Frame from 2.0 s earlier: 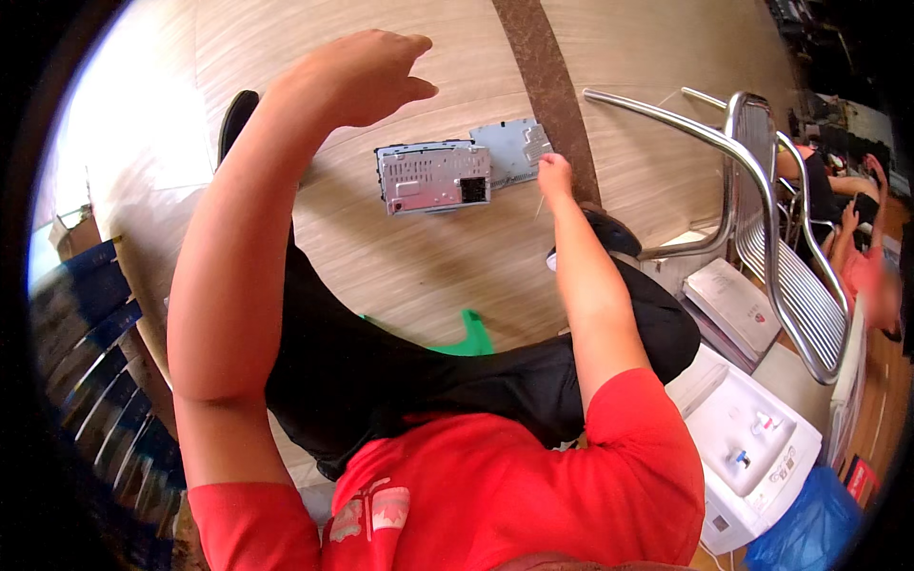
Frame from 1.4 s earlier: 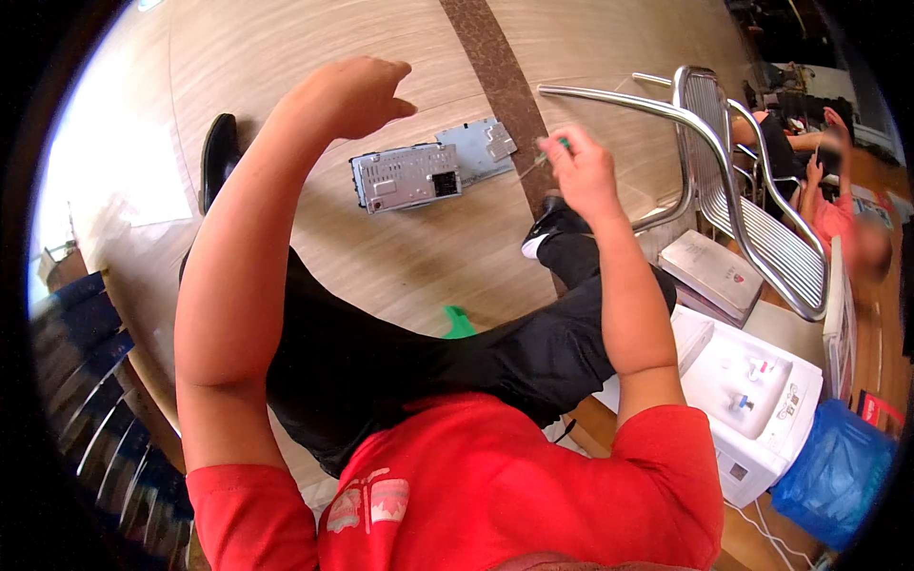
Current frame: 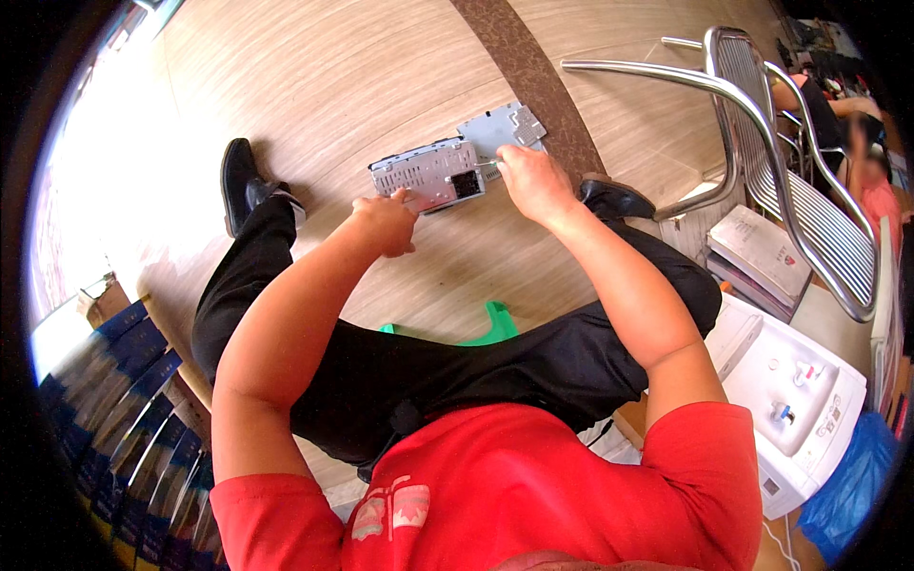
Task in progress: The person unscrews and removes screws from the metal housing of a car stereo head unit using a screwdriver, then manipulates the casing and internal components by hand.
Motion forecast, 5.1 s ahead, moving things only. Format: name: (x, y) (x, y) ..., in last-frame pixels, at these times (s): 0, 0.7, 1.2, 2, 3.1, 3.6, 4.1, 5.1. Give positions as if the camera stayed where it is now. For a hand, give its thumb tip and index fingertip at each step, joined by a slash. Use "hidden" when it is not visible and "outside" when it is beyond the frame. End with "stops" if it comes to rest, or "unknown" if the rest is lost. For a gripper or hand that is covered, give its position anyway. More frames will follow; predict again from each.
left hand: (411, 250)/(420, 208) (412, 248)/(413, 215) (408, 247)/(414, 209) (408, 240)/(412, 210) (416, 236)/(406, 214) (415, 233)/(402, 219) (413, 231)/(414, 208) (415, 235)/(406, 211)
right hand: (501, 163)/(507, 162) (503, 167)/(504, 168) (494, 167)/(496, 165) (481, 167)/(482, 160) (483, 160)/(489, 158) (483, 161)/(485, 157) (486, 159)/(490, 153) (478, 162)/(479, 154)

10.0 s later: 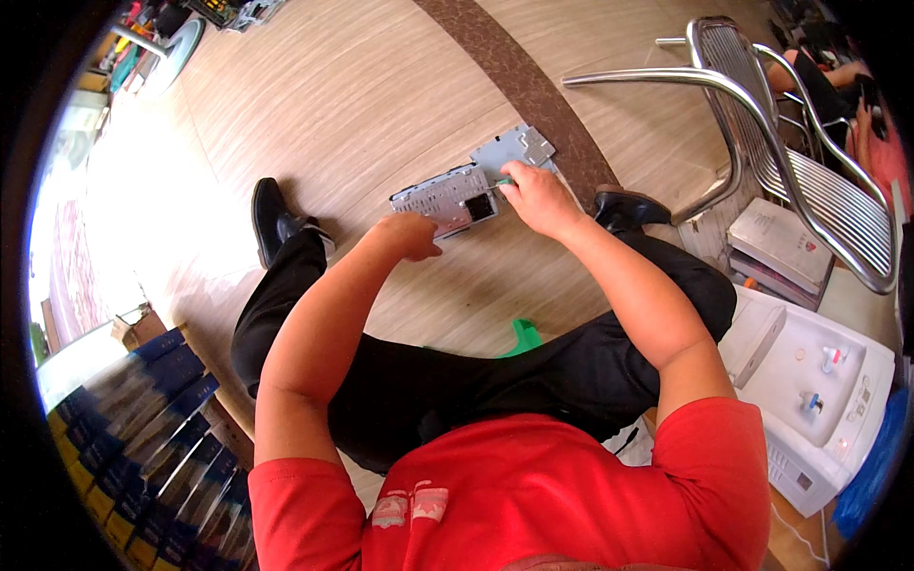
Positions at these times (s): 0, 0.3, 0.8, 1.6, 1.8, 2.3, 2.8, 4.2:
green-handled screwdriver: (500, 183) (499, 187) (499, 182) (482, 172) (490, 159) (486, 163) (494, 120) (482, 165)
left hand: (437, 254)/(425, 239) (437, 254)/(425, 237) (438, 241)/(432, 222) (446, 191)/(439, 187) (440, 190)/(433, 189) (440, 161)/(435, 165) (430, 115)/(440, 127) (479, 147)/(478, 170)
right hand: (506, 184)/(502, 176) (510, 188)/(502, 181) (513, 183)/(503, 177) (494, 171)/(490, 163) (493, 163)/(494, 154) (495, 134)/(495, 144) (502, 119)/(487, 122) (490, 166)/(492, 164)

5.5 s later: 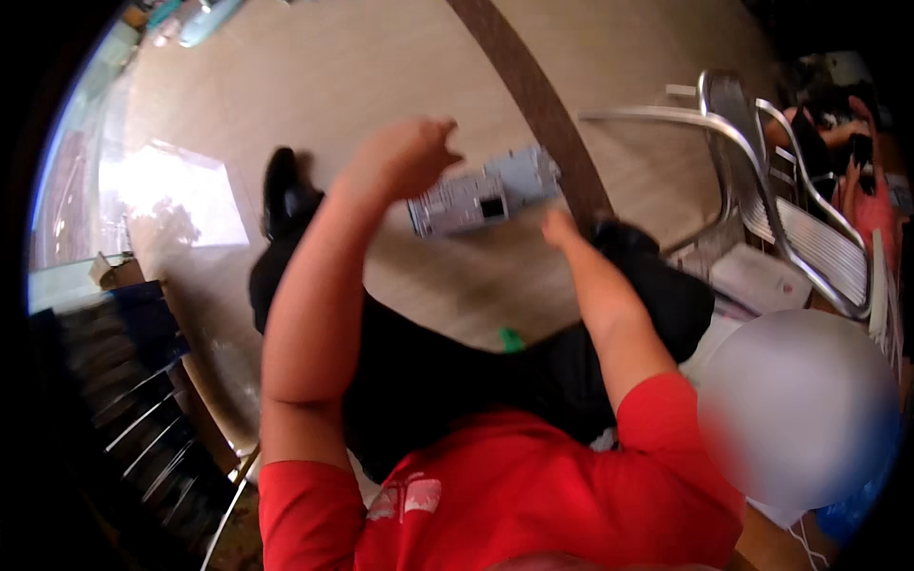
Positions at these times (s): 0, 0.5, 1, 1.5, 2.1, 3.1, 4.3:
green-handled screwdriver: hidden (553, 246) (552, 234) (577, 160) (531, 204) (521, 200) (518, 200)
left hand: (457, 159)/(446, 139) (441, 139)/(434, 112) (440, 144)/(430, 118) (454, 140)/(450, 113) (436, 172)/(432, 141) (442, 190)/(437, 160) (443, 193)/(439, 160)
right hand: (544, 228)/(547, 228) (531, 211)/(532, 212) (535, 201)/(536, 199) (574, 134)/(571, 125) (537, 206)/(538, 198) (527, 205)/(530, 196) (525, 202)/(523, 194)

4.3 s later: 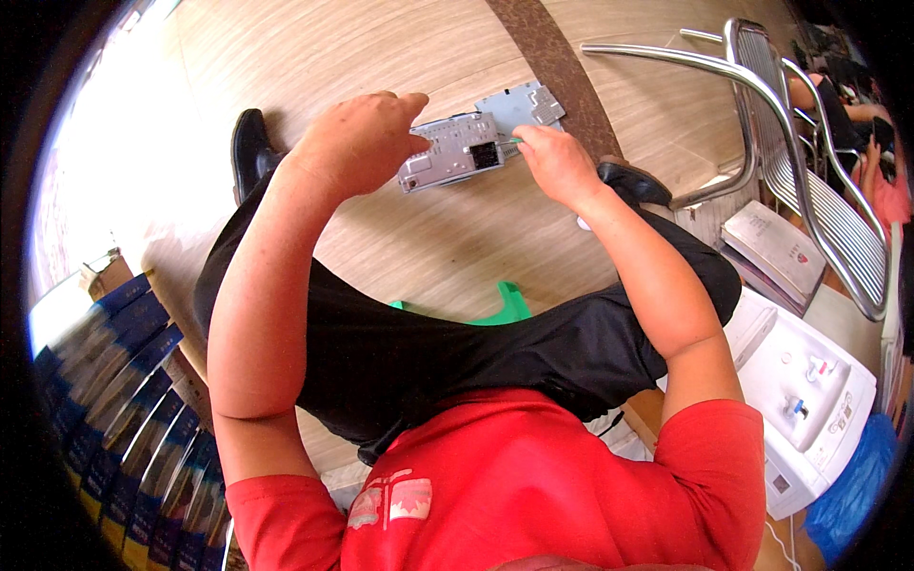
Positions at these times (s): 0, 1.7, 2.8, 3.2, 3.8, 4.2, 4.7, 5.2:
left hand: (418, 142)/(413, 103) (434, 135)/(423, 110) (427, 145)/(424, 115) (428, 157)/(426, 123) (448, 158)/(435, 131) (448, 155)/(434, 129) (438, 157)/(430, 130) (437, 157)/(431, 128)

